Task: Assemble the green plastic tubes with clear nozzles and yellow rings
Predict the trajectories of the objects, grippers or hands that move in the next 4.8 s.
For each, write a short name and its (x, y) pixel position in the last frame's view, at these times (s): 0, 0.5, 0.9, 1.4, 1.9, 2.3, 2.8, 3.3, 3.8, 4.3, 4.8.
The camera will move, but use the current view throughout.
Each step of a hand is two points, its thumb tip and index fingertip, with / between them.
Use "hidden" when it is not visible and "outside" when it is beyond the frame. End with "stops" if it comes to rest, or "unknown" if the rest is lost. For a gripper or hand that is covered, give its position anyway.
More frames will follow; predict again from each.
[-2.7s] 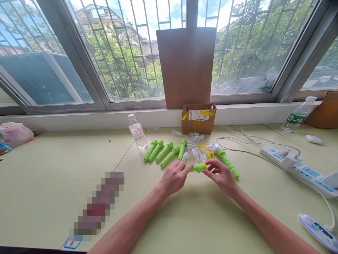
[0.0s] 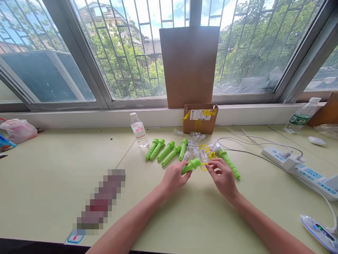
green plastic tube: (190, 167) (191, 172) stops
left hand: (190, 171)/(189, 168) (191, 176)/(187, 177) (190, 177)/(187, 178) (191, 178)/(187, 178) (191, 177)/(188, 177) (191, 177)/(188, 177) (191, 176)/(189, 176) (191, 177)/(188, 177) (190, 177)/(188, 177) (191, 177)/(188, 176) (188, 178)/(187, 177)
right hand: (208, 166)/(207, 166) (204, 169)/(203, 168) (205, 169)/(200, 167) (201, 172)/(202, 168) (201, 172)/(203, 168) (201, 172)/(203, 167) (201, 173)/(203, 168) (201, 174)/(202, 167) (204, 169)/(204, 171) (204, 168)/(202, 168) (203, 171)/(202, 171)

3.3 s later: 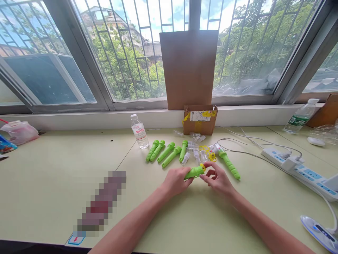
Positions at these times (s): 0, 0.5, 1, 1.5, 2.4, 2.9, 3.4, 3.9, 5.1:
green plastic tube: (192, 173) (193, 173) (193, 174) (192, 175) (193, 176) (195, 177) (193, 175) (194, 176) (190, 182)
left hand: (192, 178)/(189, 178) (191, 178)/(188, 178) (191, 178)/(189, 177) (189, 180)/(187, 178) (191, 180)/(190, 180) (190, 181)/(202, 168) (192, 181)/(199, 166) (201, 181)/(200, 167) (199, 179)/(198, 165)
right hand: (201, 175)/(203, 168) (205, 170)/(204, 172) (204, 169)/(203, 170) (203, 172)/(203, 173) (204, 171)/(203, 170) (203, 172)/(203, 170) (201, 177)/(204, 173) stops

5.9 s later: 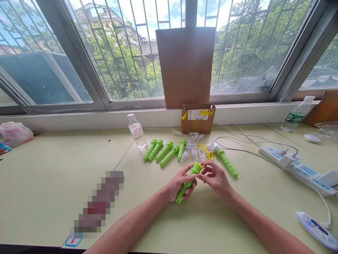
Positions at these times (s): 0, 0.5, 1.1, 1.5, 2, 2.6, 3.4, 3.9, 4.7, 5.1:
green plastic tube: (189, 182) (187, 182) (186, 182) (187, 182) (187, 181) (191, 169) (192, 169) (192, 170) (193, 172) (191, 174)
left hand: (196, 175)/(198, 166) (194, 171)/(199, 170) (191, 167)/(190, 189) (198, 174)/(199, 172) (195, 168)/(197, 178) (194, 173)/(189, 169) (193, 174)/(193, 170) (193, 173)/(192, 172) (196, 171)/(195, 176) (195, 172)/(194, 178)

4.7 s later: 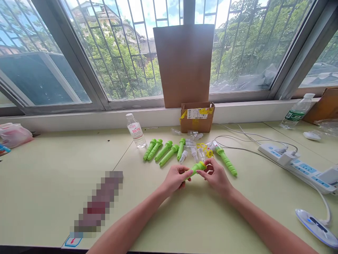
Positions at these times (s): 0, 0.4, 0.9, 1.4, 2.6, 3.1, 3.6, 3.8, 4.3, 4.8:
left hand: (195, 170)/(194, 176) (195, 171)/(193, 177) (192, 168)/(191, 176) (195, 179)/(189, 173) (195, 171)/(191, 179) (194, 169)/(191, 178) (192, 167)/(192, 178) (197, 176)/(190, 173) (193, 170)/(190, 178) (196, 176)/(187, 174)

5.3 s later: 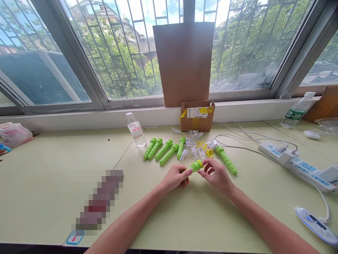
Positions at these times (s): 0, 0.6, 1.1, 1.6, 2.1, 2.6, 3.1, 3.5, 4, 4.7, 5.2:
left hand: (194, 170)/(189, 180) (195, 175)/(188, 173) (196, 173)/(189, 179) (195, 173)/(189, 180) (193, 169)/(191, 178) (193, 175)/(187, 169) (192, 172)/(186, 173) (193, 170)/(187, 178) (195, 172)/(189, 173) (195, 170)/(188, 173) (195, 174)/(188, 170)

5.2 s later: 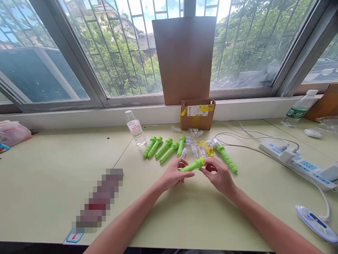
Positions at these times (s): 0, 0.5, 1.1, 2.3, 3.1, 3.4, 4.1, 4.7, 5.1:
left hand: (195, 172)/(188, 168) (192, 168)/(189, 167) (191, 166)/(188, 172) (190, 170)/(188, 167) (191, 169)/(187, 169) (191, 167)/(187, 172) (191, 166)/(187, 172) (188, 170)/(186, 166) (188, 170)/(185, 167)

